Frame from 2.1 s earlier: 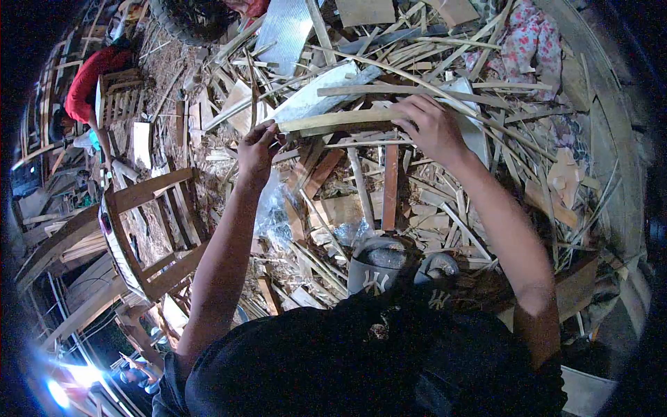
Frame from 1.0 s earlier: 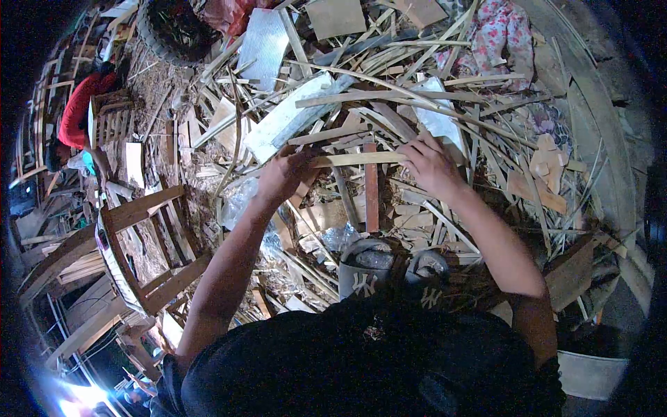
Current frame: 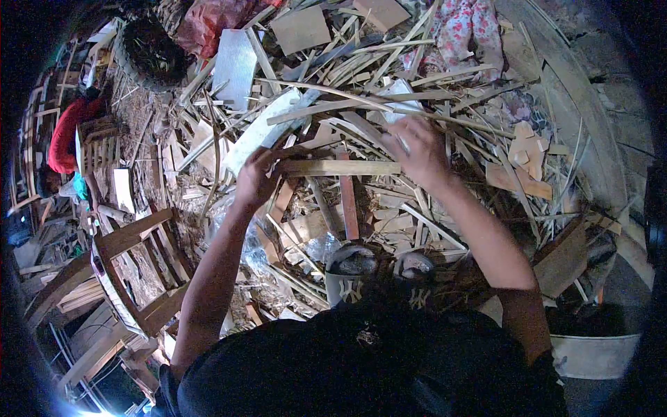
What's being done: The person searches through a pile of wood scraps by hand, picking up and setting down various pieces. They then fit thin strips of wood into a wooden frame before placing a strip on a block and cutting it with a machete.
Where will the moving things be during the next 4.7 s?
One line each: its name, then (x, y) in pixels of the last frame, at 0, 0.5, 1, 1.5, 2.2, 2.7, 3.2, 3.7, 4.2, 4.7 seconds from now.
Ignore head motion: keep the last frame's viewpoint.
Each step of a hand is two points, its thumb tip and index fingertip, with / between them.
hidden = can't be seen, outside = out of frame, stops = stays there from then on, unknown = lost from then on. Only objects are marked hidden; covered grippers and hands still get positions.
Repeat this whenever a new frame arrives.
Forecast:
long thin wood strip: (352, 104) (356, 108) (362, 116) (376, 122) (359, 165) (372, 164) (367, 159) stops
short thin wood strip: (453, 73) (453, 73) (453, 73) (453, 73) (453, 73) (453, 73) (453, 73) (453, 73) (445, 78) (440, 83)
left hand: (282, 164)/(282, 151) (285, 127)/(278, 122) (290, 133)/(286, 121) (303, 124)/(301, 134) (285, 162)/(280, 161) (278, 168)/(275, 154) (285, 169)/(289, 148) (271, 136)/(269, 132) (275, 92)/(273, 87) (270, 108)/(270, 102)
right hand: (390, 139)/(390, 128) (420, 105)/(415, 91) (437, 116)/(432, 101) (443, 126)/(444, 113) (409, 171)/(413, 162) (445, 145)/(444, 141) (446, 145)/(446, 151) (452, 117)/(452, 114) (454, 75)/(453, 61) (479, 84)/(481, 76)

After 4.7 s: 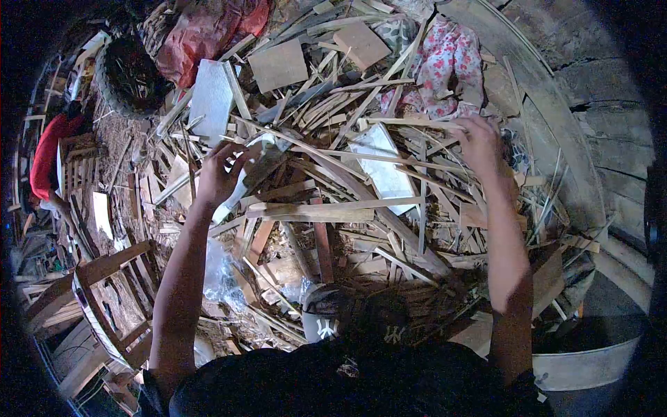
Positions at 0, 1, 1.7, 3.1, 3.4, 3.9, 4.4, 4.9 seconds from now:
long thin wood strip: (336, 206) hidden (353, 228) hidden hidden hidden hidden hidden
short thin wood strip: (417, 122) (314, 214) (321, 224) hidden hidden hidden hidden hidden
left hand: (245, 154)/(244, 147) (278, 217)/(283, 202) (267, 227)/(269, 209) unknown
right hand: (457, 127)/(459, 118) (354, 228)/(343, 205) (369, 234)/(345, 212) unknown

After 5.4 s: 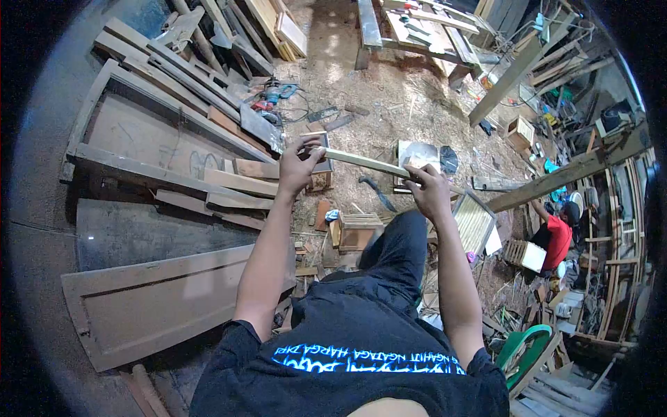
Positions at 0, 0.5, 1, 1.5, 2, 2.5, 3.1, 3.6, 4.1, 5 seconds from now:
pale yellow wood strip: (365, 162) (363, 115) (376, 46) (386, 24) (425, 24) (459, 54) (458, 67) (447, 93) (441, 108) (417, 167)
long thin wood strip: (388, 168) (394, 94) (396, 52) (396, 27) (432, 29) (441, 45) (452, 69) (440, 97) (429, 133) (416, 171)
left hand: (322, 148)/(318, 135) (328, 107)/(325, 99) (353, 39)/(351, 36) (365, 15)/(366, 15) (413, 12)/(416, 14) (462, 42)/(465, 47) (472, 64)/(473, 70) (463, 85)/(462, 90) (458, 99)/(457, 104) (425, 158)/(425, 161)
right hand: (408, 181)/(407, 165) (399, 128)/(399, 117) (401, 56)/(401, 52) (406, 34)/(408, 30) (438, 37)/(442, 35) (454, 67)/(463, 70) (442, 69)/(453, 74) (429, 98)/(439, 104) (423, 115)/(429, 122) (405, 180)/(410, 181)

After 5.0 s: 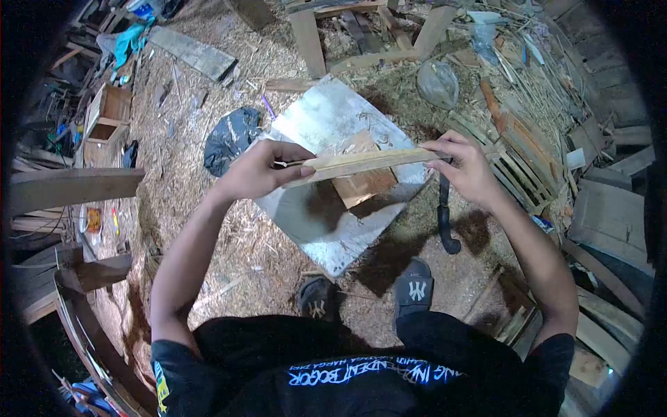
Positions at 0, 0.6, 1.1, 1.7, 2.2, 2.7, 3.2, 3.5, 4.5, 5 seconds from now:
pale yellow wood strip: (360, 164) (355, 161) (352, 154) (366, 145) (357, 137) (358, 138) (357, 138) (356, 138) (372, 132) (372, 132)
long thin wood strip: (380, 155) (371, 158) (373, 144) (424, 140) (445, 170) (446, 175) (441, 175) (439, 174) (454, 174) (461, 174)
short thin wood strip: hidden hidden (359, 167) (374, 165) (365, 163) (365, 164) (366, 163) (365, 164) (374, 168) (400, 197)
left hand: (309, 169)/(309, 160) (305, 164)/(307, 164) (289, 163)/(291, 165) (301, 164)/(303, 163) (296, 158)/(296, 167) (295, 159)/(297, 156) (288, 159)/(288, 153) (287, 159)/(288, 152) (284, 161)/(286, 157) (339, 178)/(345, 162)
right hand: (435, 162)/(428, 143) (423, 165)/(416, 147) (441, 159)/(436, 144) (451, 159)/(450, 155) (456, 161)/(460, 171) (449, 157)/(452, 169) (435, 145)/(428, 152) (431, 150)/(427, 152) (428, 177)/(423, 178) (446, 215)/(439, 212)

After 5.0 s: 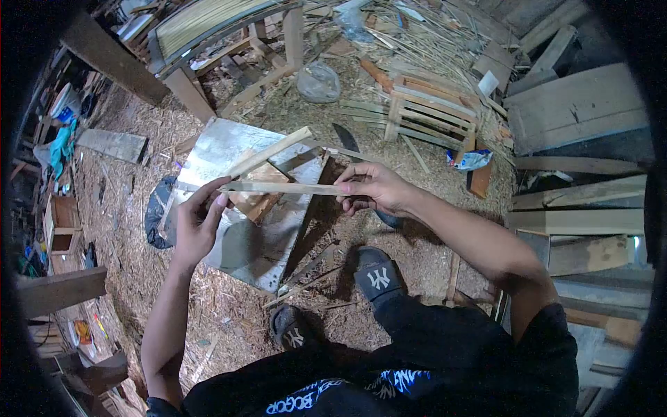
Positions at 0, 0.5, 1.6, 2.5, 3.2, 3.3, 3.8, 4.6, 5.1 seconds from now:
short thin wood strip: (287, 188) (334, 194) (386, 149) (389, 157) (382, 155) (374, 153) (329, 150) (378, 123) (378, 123)
slatted wooden frame: (434, 109) (434, 109) (434, 109) (434, 109) (434, 109) (434, 109) (433, 116) (430, 117) (416, 77)
left hand: (223, 193)/(227, 179) (256, 174)/(259, 174) (298, 155)/(298, 155) (299, 160)/(298, 160) (292, 159)/(293, 158) (284, 157)/(284, 156) (247, 149)/(242, 144) (405, 106)/(398, 104) (367, 46)/(369, 49)
right hand: (344, 184)/(339, 185) (388, 195)/(381, 192) (459, 143)/(462, 144) (464, 141)/(466, 134) (464, 142)/(465, 138) (464, 141)/(466, 138) (463, 139)/(475, 131) (461, 136)/(462, 129) (466, 93)/(461, 97)

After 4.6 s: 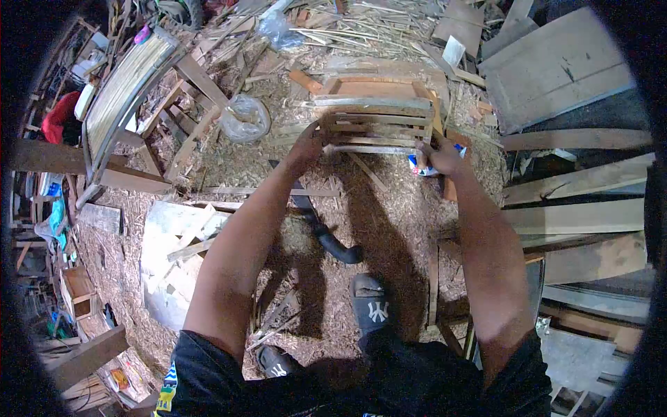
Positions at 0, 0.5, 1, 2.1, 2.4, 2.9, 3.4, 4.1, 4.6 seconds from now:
slatted wooden frame: (377, 120) (334, 85) (105, 183) (132, 271) (130, 271) (132, 272) (132, 272) (134, 271) (137, 274)
left hand: (332, 125)/(330, 119) (250, 79)/(261, 76) (50, 258)/(53, 244) (102, 327)/(102, 314) (99, 328)/(101, 315) (104, 328)/(104, 315) stops
right hand: (417, 138)/(421, 125) (396, 92)/(397, 95) (110, 197)/(134, 175) (130, 258)/(148, 257) (130, 264)/(148, 260) (131, 265)/(151, 264) (128, 263)/(148, 265) (131, 267)/(154, 259) (127, 260)/(147, 258)

